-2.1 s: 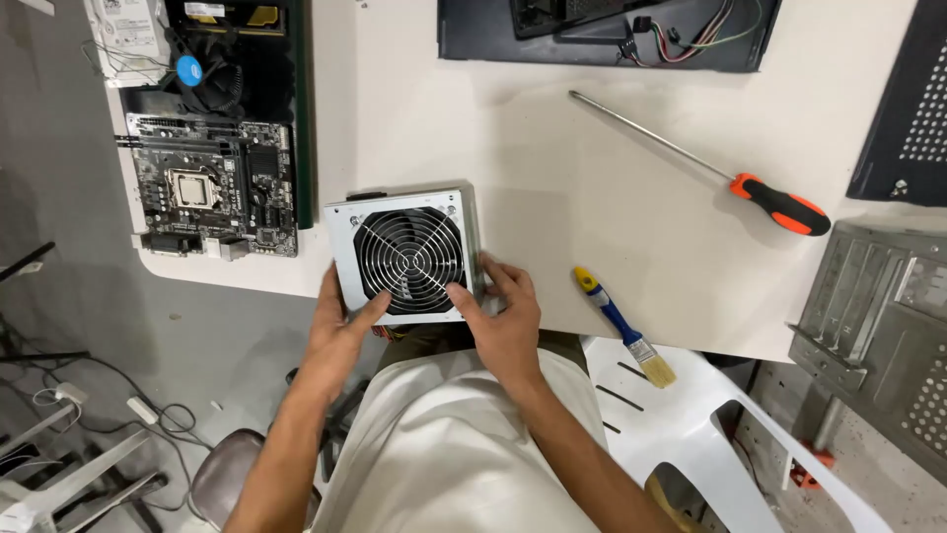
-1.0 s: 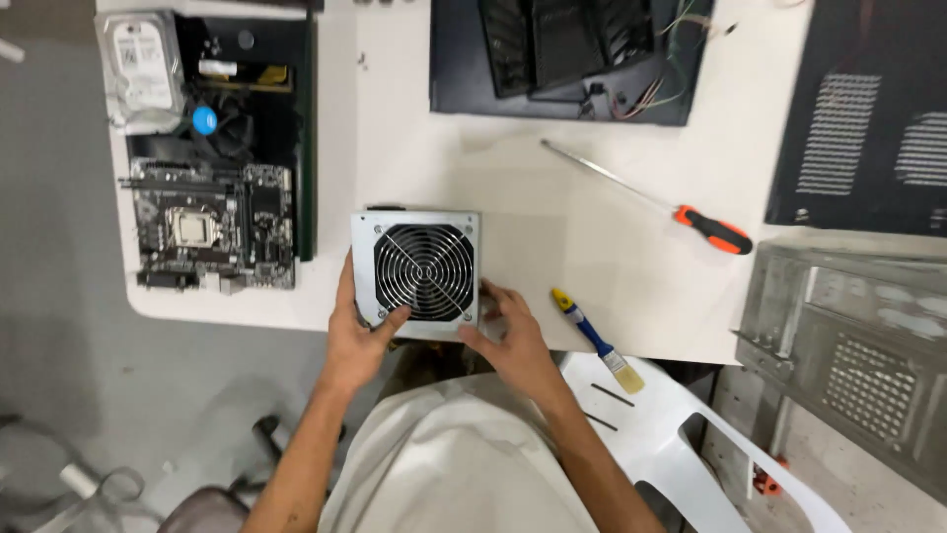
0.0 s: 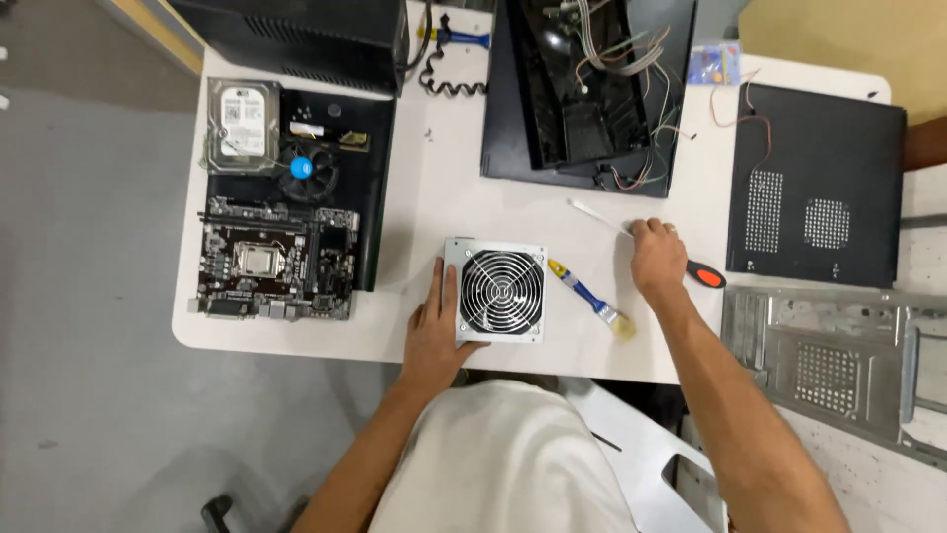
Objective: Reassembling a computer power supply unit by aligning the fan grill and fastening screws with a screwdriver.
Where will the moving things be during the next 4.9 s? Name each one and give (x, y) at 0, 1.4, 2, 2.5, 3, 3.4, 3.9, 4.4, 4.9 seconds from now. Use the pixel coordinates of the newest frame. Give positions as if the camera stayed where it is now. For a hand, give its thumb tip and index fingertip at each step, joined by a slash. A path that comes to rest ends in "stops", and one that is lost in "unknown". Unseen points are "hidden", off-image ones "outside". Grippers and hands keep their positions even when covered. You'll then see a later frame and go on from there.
orange and black screwdriver: (658, 252) (507, 211) (499, 208) (512, 226) (511, 235) (505, 236) (487, 223) (506, 219) (490, 223)
left hand: (489, 339)/(453, 266) (474, 249)/(479, 243) (474, 251)/(481, 243) (474, 255)/(481, 247) (475, 257)/(479, 247) (477, 258)/(481, 247) (473, 254)/(480, 247) (472, 251)/(478, 254) (475, 262)/(482, 249)
right hand: (641, 240)/(636, 231) (493, 211)/(492, 198) (481, 207)/(481, 196) (501, 232)/(498, 217) (465, 251)/(504, 228) (464, 247)/(514, 223) (448, 248)/(468, 223) (438, 257)/(448, 215) (467, 252)/(461, 233)

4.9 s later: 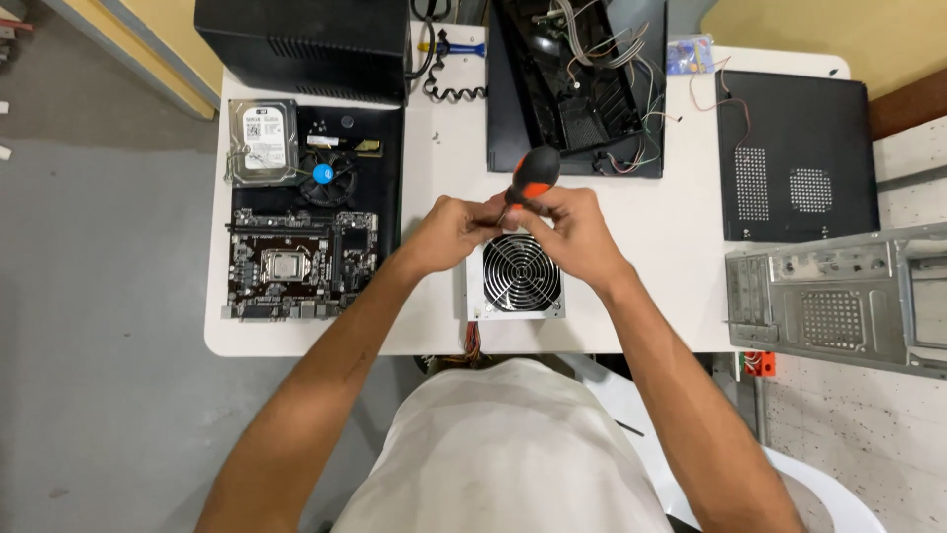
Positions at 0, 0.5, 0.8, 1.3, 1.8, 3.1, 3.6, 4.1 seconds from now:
orange and black screwdriver: (518, 194) (526, 190) (540, 185) (614, 182) (621, 181) (613, 211) (623, 237) (558, 276)
left hand: (505, 233)/(511, 221) (497, 234)/(508, 216) (504, 224)/(515, 205) (582, 219)/(596, 206) (585, 218)/(598, 206) (586, 232)/(593, 231) (516, 339)/(484, 244) (490, 327)/(491, 289)
right hand: (505, 215)/(498, 197) (498, 216)/(498, 203) (510, 205)/(511, 191) (591, 198)/(597, 185) (597, 196)/(602, 181) (596, 213)/(592, 217) (578, 265)/(569, 259) (528, 295)/(523, 293)

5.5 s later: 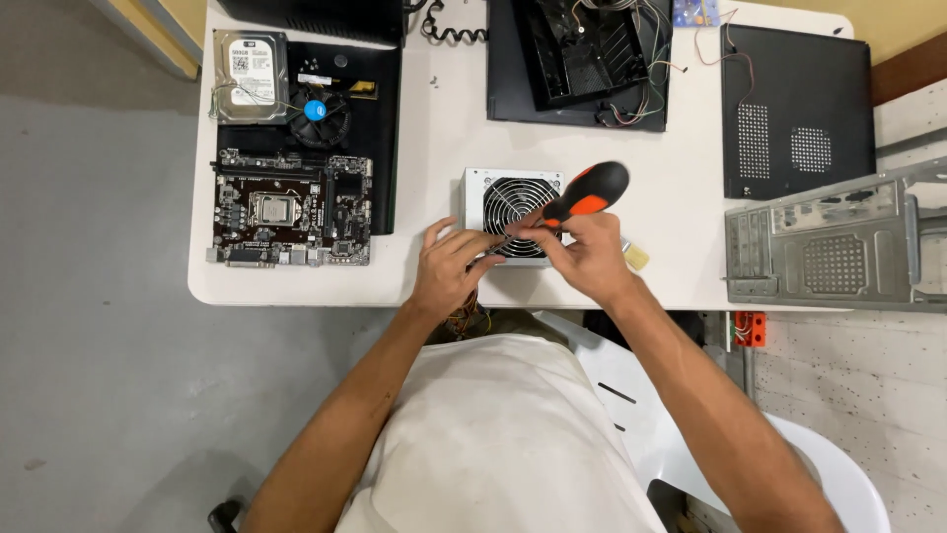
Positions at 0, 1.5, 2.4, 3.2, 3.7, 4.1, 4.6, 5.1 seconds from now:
orange and black screwdriver: (555, 212) (649, 192) (642, 213) (592, 113) (567, 70) (593, 75) (592, 93) (575, 84)
left hand: (503, 257)/(504, 240) (579, 248)/(584, 243) (581, 254)/(583, 253) (525, 181)/(534, 171) (476, 176)/(482, 163) (485, 184)/(483, 174) (484, 175)/(483, 175) (482, 170)/(481, 159)
right hand: (515, 228)/(517, 223) (630, 195)/(628, 178) (616, 228)/(627, 175) (574, 126)/(581, 104) (554, 73)/(558, 55) (584, 80)/(588, 63) (581, 96)/(583, 83) (568, 88)/(572, 71)

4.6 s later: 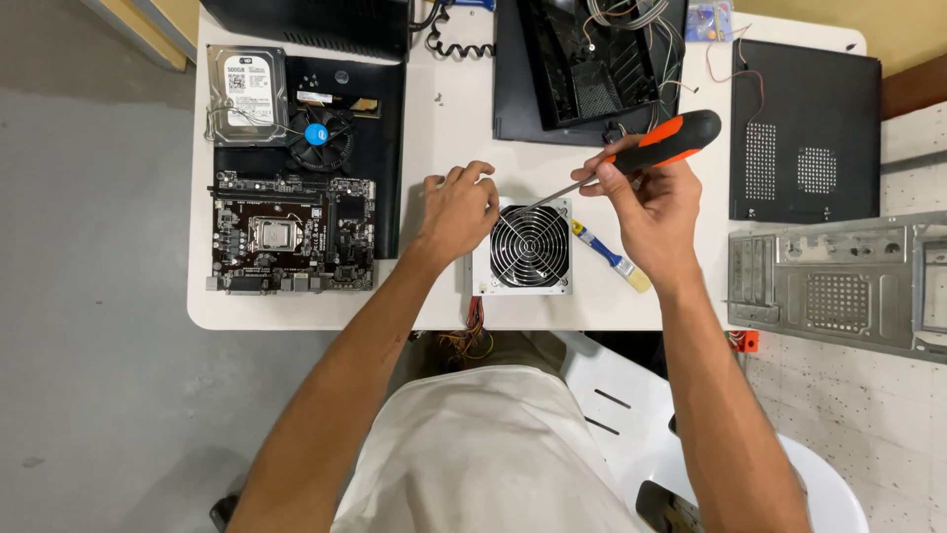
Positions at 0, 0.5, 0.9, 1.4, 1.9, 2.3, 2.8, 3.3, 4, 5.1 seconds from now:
orange and black screwdriver: (610, 163) (595, 155) (593, 154) (586, 154) (540, 165) (542, 165) (545, 152) (551, 176) (566, 163) (646, 230)
left hand: (490, 210)/(489, 209) (488, 209)/(488, 197) (488, 208)/(492, 197) (486, 206)/(492, 195) (501, 209)/(507, 209) (507, 199)/(519, 197) (497, 199)/(510, 202) (505, 202)/(516, 192) (511, 200)/(524, 190) (514, 222)/(488, 178)
right hand: (598, 165)/(601, 152) (586, 157)/(590, 141) (582, 155)/(585, 141) (570, 157)/(575, 140) (487, 208)/(495, 179) (499, 182)/(504, 149) (503, 178)/(499, 166) (511, 188)/(514, 170) (531, 178)/(530, 167) (655, 244)/(659, 229)

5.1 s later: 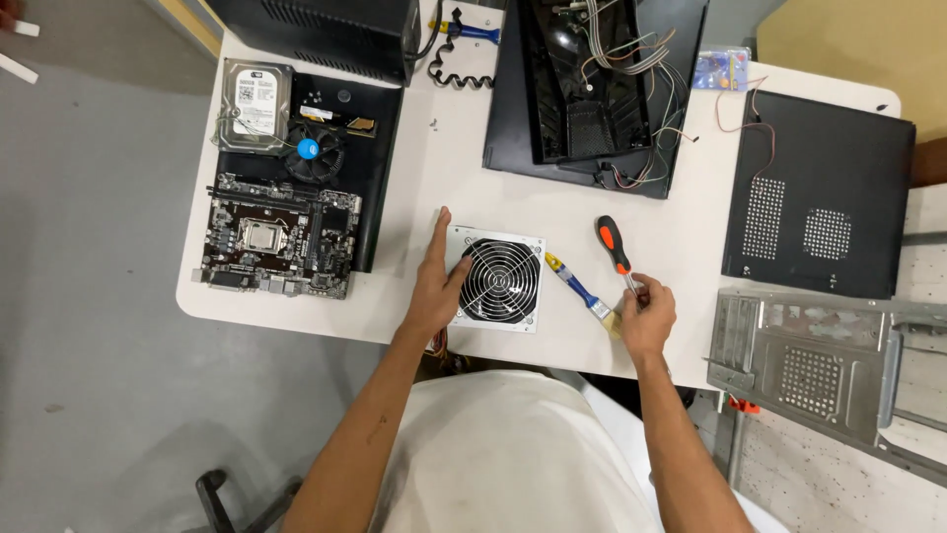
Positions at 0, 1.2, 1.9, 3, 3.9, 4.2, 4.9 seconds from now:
silver power supply unit with fan grill: (496, 280) (498, 277) (494, 275) (497, 274) (503, 277) (517, 275) (478, 272)
left hand: (468, 258)/(447, 213) (456, 329)/(466, 220) (476, 275)/(449, 237) (473, 246)/(452, 247) (467, 264)/(449, 267) (500, 282)/(479, 268) (435, 299)/(412, 283)
right hand: (628, 293)/(634, 278) (514, 333)/(537, 249) (525, 290)/(543, 253) (545, 278)/(544, 277) (549, 297)/(570, 293) (556, 296)/(564, 281) (516, 283)/(527, 267)

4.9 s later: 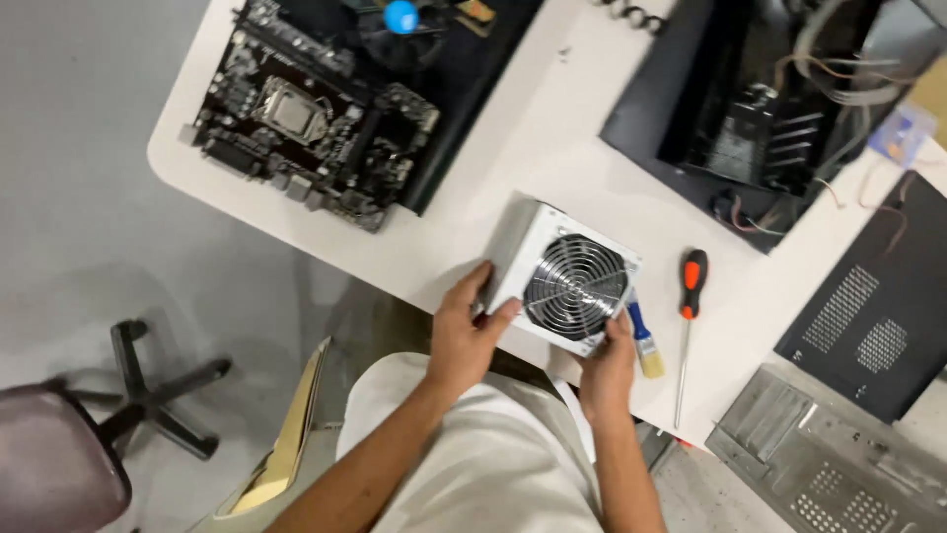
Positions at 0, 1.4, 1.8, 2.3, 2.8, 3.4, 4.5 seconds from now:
silver power supply unit with fan grill: (567, 277) (535, 254) (536, 249) (538, 250) (534, 245) (505, 220) (498, 218)
left hand: (517, 301)/(486, 263) (484, 275)/(473, 243) (486, 264)/(461, 235) (484, 268)/(466, 237) (465, 253)/(452, 230) (476, 255)/(462, 223) (506, 276)/(472, 217)
right hand: (610, 310)/(616, 287) (601, 294)/(588, 281) (598, 292)/(585, 279) (606, 299)/(587, 288) (606, 294)/(587, 312) (495, 256)/(529, 218) (462, 238)/(532, 177)

